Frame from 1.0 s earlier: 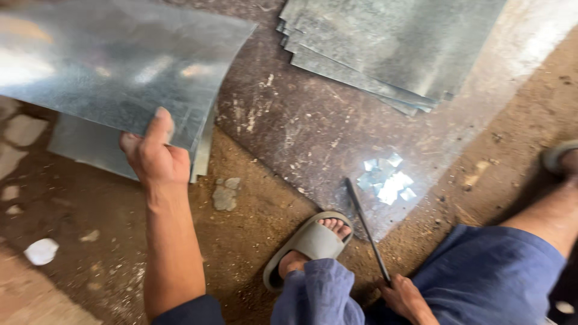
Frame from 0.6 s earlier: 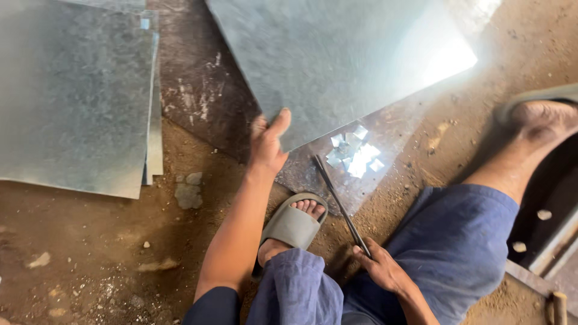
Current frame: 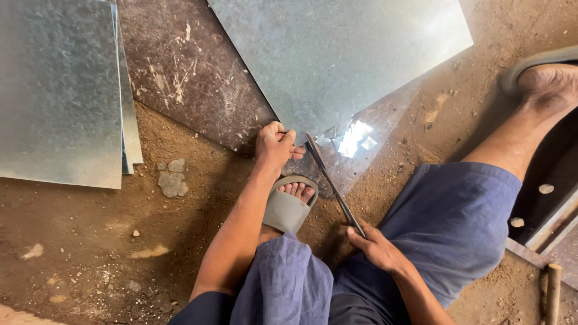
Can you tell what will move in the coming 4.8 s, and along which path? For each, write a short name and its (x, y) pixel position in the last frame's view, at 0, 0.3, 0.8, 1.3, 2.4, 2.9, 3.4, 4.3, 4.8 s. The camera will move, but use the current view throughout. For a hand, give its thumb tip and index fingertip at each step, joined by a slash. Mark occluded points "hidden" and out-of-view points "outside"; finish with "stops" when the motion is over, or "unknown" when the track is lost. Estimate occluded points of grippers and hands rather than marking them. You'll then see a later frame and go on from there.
galvanized metal sheet: (334, 45) (335, 47) (337, 44) (338, 43) (253, 36) (261, 48) (261, 47) (260, 46) (259, 39)
long-handled metal shears: (335, 188) (331, 181) (332, 178) (332, 178) (356, 178) (355, 178) (357, 176) (356, 180) (374, 181)
left hand: (292, 129)/(288, 137) (291, 132)/(291, 138) (294, 131)/(293, 135) (294, 130)/(293, 132) (306, 109)/(313, 109) (335, 120)/(342, 124) (334, 120)/(342, 123) (330, 121)/(339, 121) (344, 132)/(362, 119)
right hand: (349, 230)/(345, 225) (344, 223)/(344, 214) (347, 217)/(352, 226) (346, 215)/(358, 231) (348, 230)/(338, 224) (344, 223)/(338, 215) (346, 217)/(346, 228) (354, 228)/(345, 222) (362, 222)/(348, 217)

